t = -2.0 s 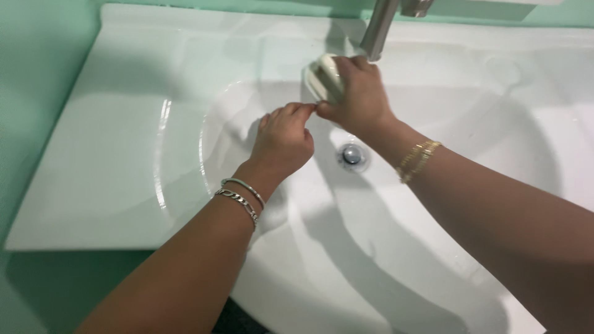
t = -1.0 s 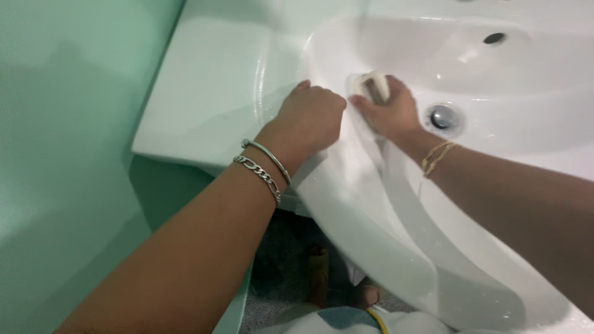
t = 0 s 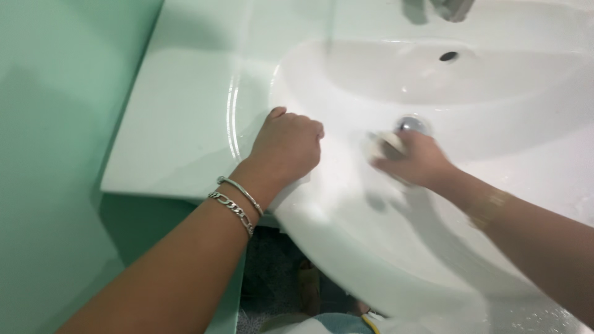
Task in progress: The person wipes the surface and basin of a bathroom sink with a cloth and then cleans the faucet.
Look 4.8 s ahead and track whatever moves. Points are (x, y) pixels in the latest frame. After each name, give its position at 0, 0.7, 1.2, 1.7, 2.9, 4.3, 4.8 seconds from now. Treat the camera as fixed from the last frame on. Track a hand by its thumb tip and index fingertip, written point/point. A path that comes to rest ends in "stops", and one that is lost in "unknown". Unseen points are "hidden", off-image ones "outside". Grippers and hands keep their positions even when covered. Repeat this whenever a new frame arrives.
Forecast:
white scrub sponge with handle: (391, 153) (481, 116) (478, 142) (341, 171) (453, 96) (402, 130) (421, 139)
left hand: (311, 137)/(319, 141) (342, 187)/(334, 182) (354, 196)/(361, 173) (301, 139)/(307, 140) (415, 216)/(400, 197) (444, 241)/(445, 208) (425, 230)/(422, 204)
right hand: (381, 167)/(398, 150) (468, 129)/(489, 101) (459, 156)/(474, 136) (320, 174)/(329, 169) (445, 113)/(451, 81) (386, 139)/(405, 126) (402, 146)/(416, 125)

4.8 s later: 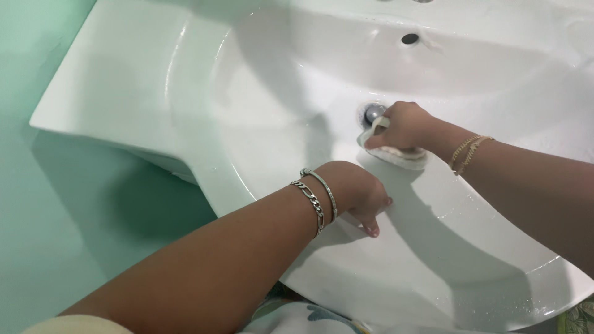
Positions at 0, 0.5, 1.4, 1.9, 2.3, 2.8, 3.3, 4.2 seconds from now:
white scrub sponge with handle: (390, 144) (358, 165) (362, 160) (407, 157) (419, 115) (389, 9) outside (405, 11)
left hand: (371, 237)/(378, 210) (351, 228)/(364, 199) (308, 196)/(297, 173) (301, 191)/(303, 163) (309, 185)/(300, 165) (306, 166)/(311, 138) (298, 104)/(297, 80) (340, 54)/(343, 2)
right hand: (368, 149)/(389, 129) (336, 166)/(347, 153) (342, 166)/(363, 147) (382, 165)/(401, 148) (407, 105)/(421, 97) outside outside outside

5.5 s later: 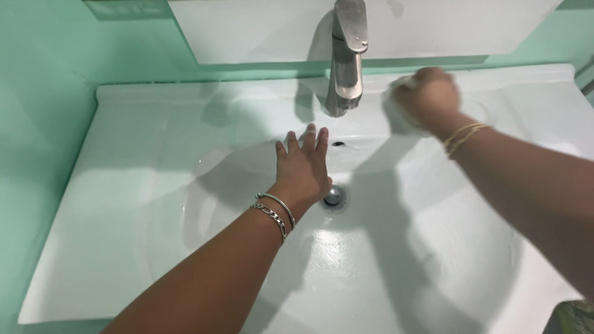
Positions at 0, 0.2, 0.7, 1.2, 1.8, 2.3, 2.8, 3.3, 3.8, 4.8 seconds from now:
white scrub sponge with handle: (409, 100) (378, 102) (395, 101) (427, 116) (472, 121) (449, 126) (478, 98) (503, 94) (487, 102) (485, 109)
left hand: (326, 179)/(321, 128) (324, 180)/(326, 128) (323, 187)/(324, 128) (328, 193)/(326, 131) (354, 195)/(353, 135) (408, 168)/(399, 116) (450, 167)/(444, 120) (473, 172)/(475, 125) (478, 183)/(470, 136) (471, 183)/(468, 134)
right hand: (398, 84)/(409, 88) (365, 94)/(378, 95) (383, 88)/(393, 86) (411, 103)/(431, 92) (460, 115)/(474, 113) (434, 116)/(447, 102) (471, 95)/(473, 85) (495, 104)/(489, 89) (483, 109)/(480, 94) (478, 123)/(474, 109)

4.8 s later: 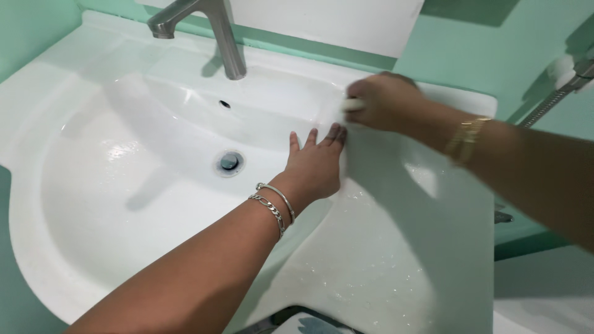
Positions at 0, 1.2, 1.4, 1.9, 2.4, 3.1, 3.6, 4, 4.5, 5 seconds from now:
white scrub sponge with handle: (360, 107) (373, 102) (371, 108) (359, 102) (371, 104) (379, 106) (368, 96) (453, 109) (444, 130) (387, 151)
left hand: (324, 172)/(340, 127) (325, 170)/(346, 127) (328, 166)/(347, 125) (330, 169)/(346, 125) (327, 168)/(346, 122) (328, 171)/(348, 125) (320, 169)/(341, 123) (340, 171)/(360, 136) (396, 206)/(380, 174) (358, 246)/(338, 208)
right hand: (349, 118)/(353, 106) (364, 112)/(364, 97) (366, 124)/(362, 108) (357, 120)/(348, 107) (368, 123)/(362, 108) (375, 126)/(370, 106) (357, 104)/(364, 92) (424, 110)/(440, 95) (422, 129)/(440, 119) (367, 158)/(381, 136)

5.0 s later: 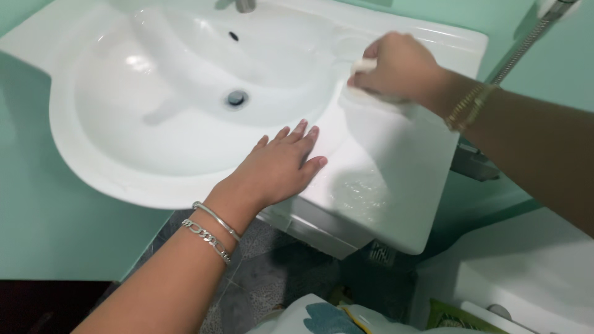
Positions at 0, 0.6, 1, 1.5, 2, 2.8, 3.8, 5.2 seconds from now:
white scrub sponge with handle: (373, 82) (363, 143) (275, 160) (193, 175) (234, 157) (194, 166) (146, 122) (85, 41)
left hand: (322, 159)/(313, 129) (251, 199)/(253, 163) (221, 198)/(205, 152) (178, 188)/(168, 155) (194, 204)/(188, 158) (121, 177)/(203, 171) (71, 103)/(131, 114) (65, 78)/(74, 59)
right hand: (350, 86)/(370, 66) (342, 149)/(353, 133) (258, 169)/(266, 155) (179, 181)/(188, 165) (217, 167)/(225, 148) (184, 167)/(182, 152) (122, 118)/(140, 108) (64, 37)/(82, 32)

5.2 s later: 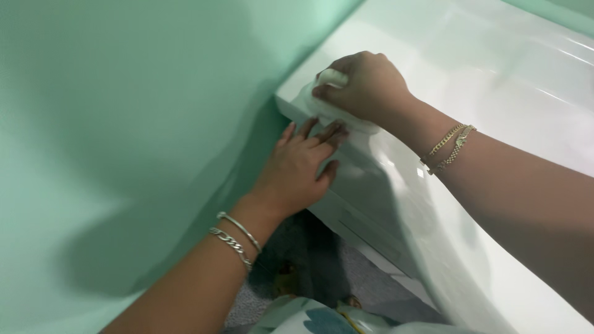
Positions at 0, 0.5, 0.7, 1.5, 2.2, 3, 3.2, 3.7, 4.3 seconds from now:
white scrub sponge with handle: (337, 97) (327, 59) (311, 63) (309, 68) (354, 38) (391, 110) (399, 79) (398, 84) (390, 105)
left hand: (333, 163)/(344, 135) (333, 150)/(343, 138) (332, 140)/(342, 125) (332, 130)/(341, 122) (338, 133)/(345, 127) (344, 134)/(348, 135) (350, 138)/(352, 134) (354, 144)/(355, 133) (360, 148)/(357, 139)
right hand: (316, 93)/(327, 80) (309, 58)/(316, 50) (293, 61)/(299, 52) (303, 61)/(317, 50) (334, 26)/(356, 24) (377, 94)/(400, 96) (388, 62)/(404, 68) (381, 68)/(401, 68) (369, 92)/(396, 77)

